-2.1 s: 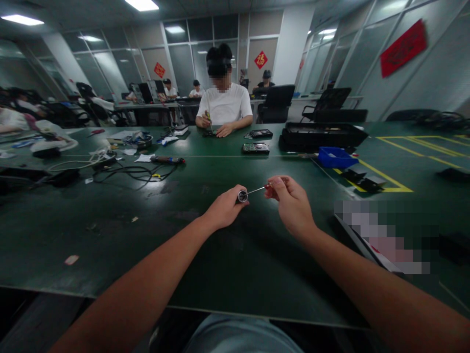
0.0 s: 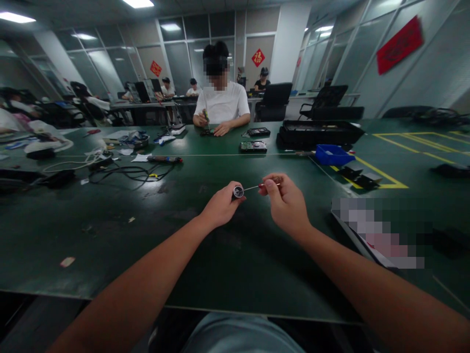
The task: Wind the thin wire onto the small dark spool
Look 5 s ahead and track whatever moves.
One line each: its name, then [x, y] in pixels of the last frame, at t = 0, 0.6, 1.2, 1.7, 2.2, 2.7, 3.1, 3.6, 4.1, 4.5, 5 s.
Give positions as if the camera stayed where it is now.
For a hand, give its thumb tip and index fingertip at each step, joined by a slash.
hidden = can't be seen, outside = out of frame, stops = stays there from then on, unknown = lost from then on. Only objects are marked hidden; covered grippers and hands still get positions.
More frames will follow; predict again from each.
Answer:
right hand: [267, 180]/[263, 180] [252, 193]/[258, 193] [257, 192]/[255, 195] [274, 171]/[269, 179] [265, 179]/[262, 181] [265, 179]/[264, 182] [260, 187]/[260, 186] [271, 175]/[264, 180] [268, 177]/[263, 182] [256, 188]/[260, 190] [262, 187]/[258, 183]

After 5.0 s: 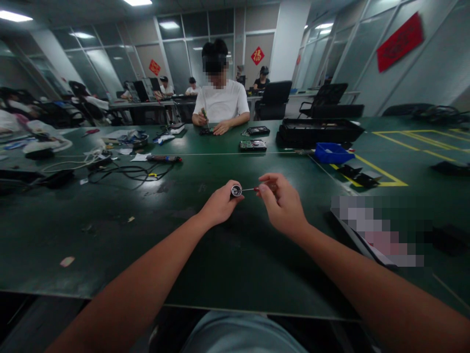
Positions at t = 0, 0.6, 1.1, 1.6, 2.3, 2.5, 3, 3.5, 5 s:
dark cylinder with silver rim (spool): [235, 192] [234, 192] [236, 195] [233, 191] [235, 193] [236, 195] [240, 199] [242, 199] [239, 196]
small red-handled screwdriver: [259, 188] [264, 182] [265, 186] [261, 191] [254, 211] [255, 205] [258, 199] [260, 195] [261, 190]
small round metal insert: [236, 190] [235, 191] [242, 199] [245, 217] [243, 208] [243, 205] [242, 198] [244, 199] [241, 196]
left hand: [242, 196]/[241, 191] [239, 197]/[240, 191] [239, 199]/[243, 194] [237, 196]/[238, 191] [240, 199]/[241, 194] [240, 200]/[243, 194] [248, 204]/[251, 198] [247, 205]/[251, 200] [246, 202]/[247, 196]
right hand: [261, 186]/[258, 181] [273, 173]/[267, 178] [270, 176]/[266, 182] [260, 193]/[254, 194] [249, 217]/[246, 220] [248, 207]/[239, 206] [249, 200]/[243, 195] [247, 200]/[249, 193] [256, 190]/[251, 189]

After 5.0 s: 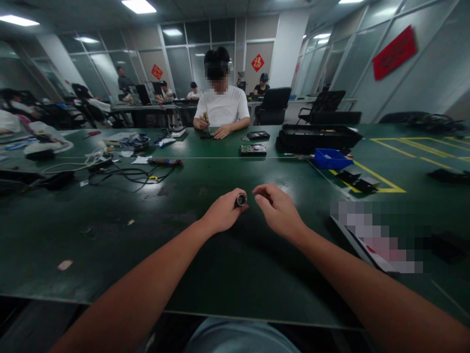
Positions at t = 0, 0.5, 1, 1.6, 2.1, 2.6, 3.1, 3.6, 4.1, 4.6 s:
right hand: [257, 195]/[252, 194] [275, 184]/[272, 178] [268, 186]/[266, 180] [256, 192]/[268, 197] [265, 187]/[261, 183] [275, 177]/[268, 181] [263, 185]/[263, 189] [256, 196]/[255, 193] [268, 181]/[263, 183] [269, 181]/[264, 184]

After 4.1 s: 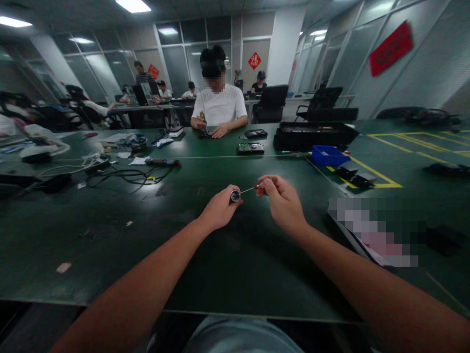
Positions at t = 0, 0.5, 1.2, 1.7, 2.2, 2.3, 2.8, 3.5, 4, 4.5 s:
small red-handled screwdriver: [259, 186] [259, 188] [258, 191] [258, 186] [261, 185] [261, 186] [256, 191] [255, 192] [257, 191] [256, 198]
right hand: [264, 179]/[259, 181] [265, 179]/[260, 182] [254, 191]/[256, 191] [265, 180]/[260, 181] [272, 175]/[266, 179] [270, 177]/[265, 181] [259, 187]/[256, 186] [254, 194]/[251, 190] [261, 187]/[254, 187] [253, 199]/[246, 197]

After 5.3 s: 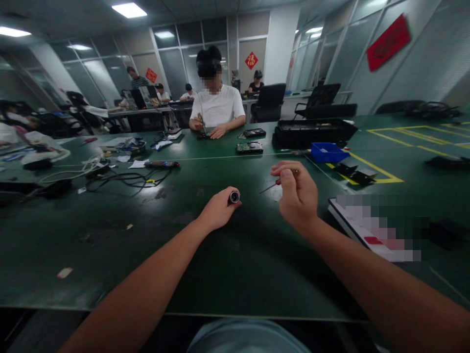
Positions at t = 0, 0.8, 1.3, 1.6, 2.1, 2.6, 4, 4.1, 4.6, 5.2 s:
small red-handled screwdriver: [278, 182] hidden hidden [248, 180] [247, 191] [252, 183] [257, 197] [258, 197] [254, 196] [258, 189]
small round metal insert: hidden [283, 182] [266, 187] [254, 190] [231, 196] [235, 198] [234, 196] stops

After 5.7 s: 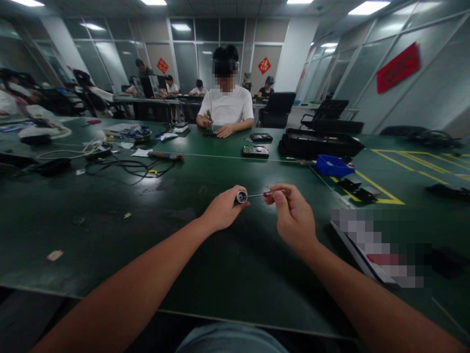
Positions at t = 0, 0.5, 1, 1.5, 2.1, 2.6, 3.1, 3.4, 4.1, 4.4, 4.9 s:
small red-handled screwdriver: [267, 194] [264, 199] [268, 198] [274, 193] [270, 197] [268, 199] [276, 190] [275, 193] [267, 198] [270, 195] [274, 195]
right hand: [276, 191]/[270, 189] [266, 201]/[264, 198] [272, 197]/[266, 194] [286, 187]/[278, 188] [269, 192]/[269, 196] [267, 200]/[264, 198] [287, 182]/[280, 186] [281, 188]/[275, 188] [268, 202]/[263, 198] [277, 192]/[271, 190] [284, 188]/[277, 189]

